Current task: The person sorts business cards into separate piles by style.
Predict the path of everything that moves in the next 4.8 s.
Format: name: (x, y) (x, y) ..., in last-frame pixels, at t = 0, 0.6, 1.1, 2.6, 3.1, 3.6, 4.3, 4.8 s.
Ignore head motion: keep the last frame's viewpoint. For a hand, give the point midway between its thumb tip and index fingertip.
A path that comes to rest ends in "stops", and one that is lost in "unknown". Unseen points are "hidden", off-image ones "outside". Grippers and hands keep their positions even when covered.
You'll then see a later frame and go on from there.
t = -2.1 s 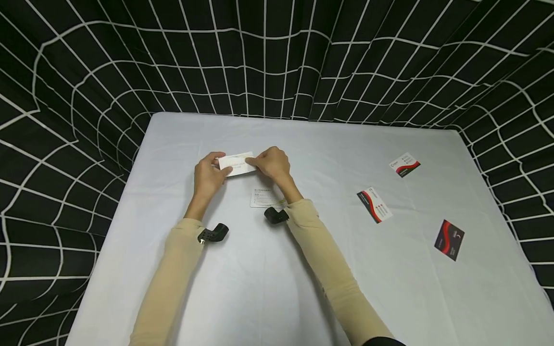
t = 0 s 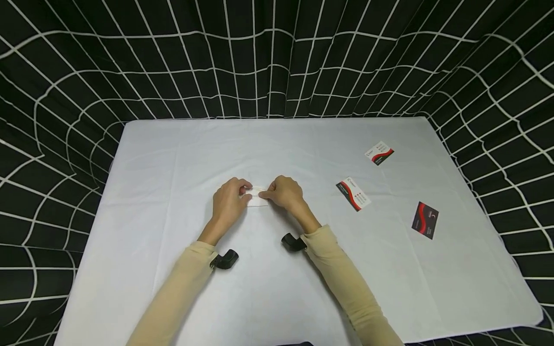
white business card with red and black wave: (353, 194) (353, 194) (352, 190) (294, 194) (293, 195) (298, 196) (298, 190) (298, 190)
left hand: (257, 192) (310, 194) (342, 186) (291, 188) (289, 189) (294, 189) (361, 210) (393, 213)
right hand: (271, 198) (324, 189) (363, 195) (305, 186) (303, 189) (303, 189) (406, 191) (424, 208)

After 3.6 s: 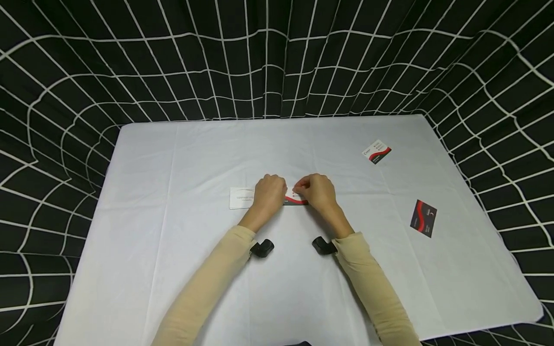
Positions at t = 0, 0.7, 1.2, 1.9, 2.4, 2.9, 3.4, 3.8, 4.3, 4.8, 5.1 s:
dark business card with red stripe: (423, 218) (423, 218) (425, 216) (386, 209) (354, 199) (322, 193) (294, 193) (291, 195) (292, 196) (296, 196) (300, 196)
left hand: (291, 190) (358, 210) (390, 212) (382, 210) (355, 202) (320, 188) (295, 185) (291, 188) (290, 189) (291, 191) (302, 188)
right hand: (300, 189) (403, 190) (422, 206) (388, 190) (366, 186) (334, 185) (307, 187) (303, 189) (304, 190) (304, 190) (319, 179)

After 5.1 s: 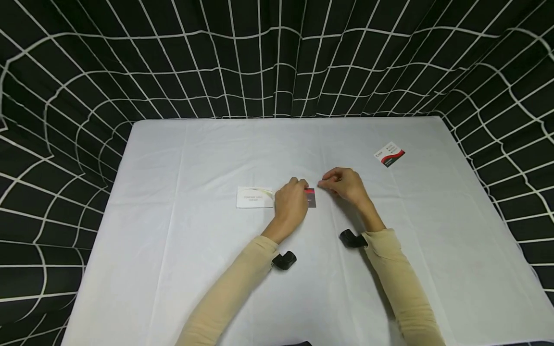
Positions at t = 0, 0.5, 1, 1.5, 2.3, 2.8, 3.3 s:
dark business card with red stripe: (309, 198) (297, 198) (297, 198) (297, 198) hidden hidden hidden
white business card with red and black wave: (390, 155) (387, 154) (384, 160) (353, 183) (302, 195) stops
left hand: (311, 190) (347, 199) (354, 204) (352, 190) (303, 189) (300, 189) (296, 191)
right hand: (329, 181) (393, 149) (393, 154) (368, 174) (317, 191) stops

